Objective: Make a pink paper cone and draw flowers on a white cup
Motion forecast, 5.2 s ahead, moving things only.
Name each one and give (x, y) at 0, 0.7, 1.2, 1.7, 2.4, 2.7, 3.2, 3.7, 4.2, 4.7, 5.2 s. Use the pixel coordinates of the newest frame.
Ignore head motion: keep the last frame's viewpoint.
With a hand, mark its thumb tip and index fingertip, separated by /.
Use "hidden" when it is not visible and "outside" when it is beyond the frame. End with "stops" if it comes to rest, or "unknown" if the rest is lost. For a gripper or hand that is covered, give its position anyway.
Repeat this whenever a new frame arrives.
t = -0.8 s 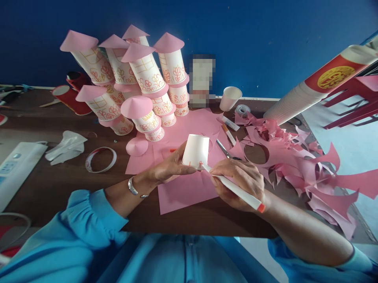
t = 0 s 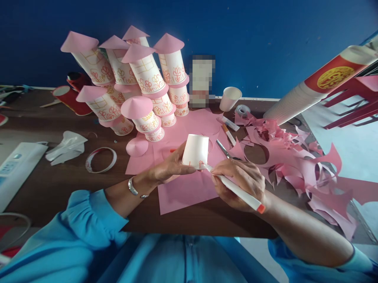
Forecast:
white marker with red end: (235, 189) (235, 192) (234, 191) (233, 192) (244, 187) (240, 177) (240, 183) (237, 188) (234, 193) stops
left hand: (200, 172)/(207, 143) (200, 172)/(207, 144) (199, 173)/(205, 145) (200, 173)/(204, 150) (196, 169)/(204, 147) (195, 164)/(206, 144) (199, 171)/(204, 147) (201, 173)/(205, 144) (205, 174)/(207, 143) (204, 173)/(207, 143) (204, 174)/(205, 156)
right hand: (216, 173)/(214, 178) (214, 176)/(212, 180) (213, 174)/(212, 179) (213, 176)/(210, 181) (220, 172)/(219, 173) (218, 167)/(216, 164) (218, 171)/(216, 170) (215, 174)/(213, 177) (214, 179)/(211, 181) stops

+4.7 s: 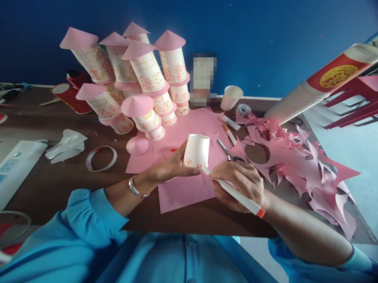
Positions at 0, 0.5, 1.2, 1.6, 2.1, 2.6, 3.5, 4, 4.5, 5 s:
left hand: (205, 172)/(207, 142) (205, 173)/(206, 155) (203, 171)/(204, 155) (204, 172)/(205, 157) (205, 172)/(207, 155) (205, 172)/(207, 151) (204, 172)/(206, 153) (204, 173)/(206, 150) (204, 172)/(205, 153) (204, 173)/(204, 153)

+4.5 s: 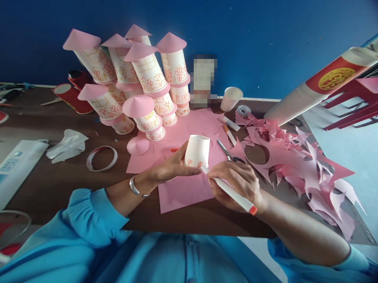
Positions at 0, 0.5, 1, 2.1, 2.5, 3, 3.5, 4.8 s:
white marker with red end: (230, 191) (230, 192) (229, 189) (239, 193) (240, 189) (232, 185) stops
right hand: (211, 177)/(210, 180) (211, 177)/(209, 180) (211, 175)/(209, 179) (216, 176)/(213, 179) (218, 173)/(216, 172) (214, 174)/(211, 171) (212, 177)/(209, 179) (213, 173)/(211, 176)

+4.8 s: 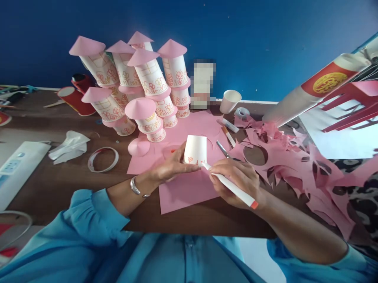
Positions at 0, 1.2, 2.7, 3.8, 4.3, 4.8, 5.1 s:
white marker with red end: (232, 186) (227, 186) (228, 187) (228, 187) (228, 188) (229, 189) (239, 177)
right hand: (213, 172)/(211, 176) (210, 174)/(209, 177) (212, 175)/(210, 178) (211, 174)/(209, 177) (209, 175)/(209, 179) (212, 176)/(209, 180) (219, 167)/(218, 164)

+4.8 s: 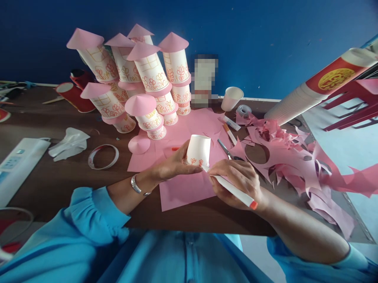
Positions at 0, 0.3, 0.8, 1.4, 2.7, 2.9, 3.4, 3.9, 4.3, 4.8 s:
white marker with red end: (230, 187) (242, 176) (233, 176) (233, 185) stops
left hand: (206, 171)/(207, 151) (202, 168)/(206, 146) stops
right hand: (213, 174)/(211, 178) (221, 165)/(220, 162) (216, 167)/(213, 165) (213, 172)/(212, 174) stops

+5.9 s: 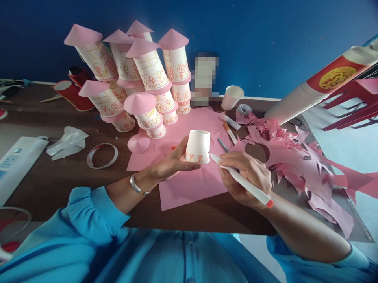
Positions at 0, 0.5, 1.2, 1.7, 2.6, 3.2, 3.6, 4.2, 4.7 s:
white marker with red end: (242, 181) (234, 177) (232, 184) (233, 182) (232, 184) stops
right hand: (219, 166)/(218, 166) (215, 168)/(213, 166) (213, 170)/(210, 173) (214, 168)/(213, 171) (213, 170)/(212, 175) stops

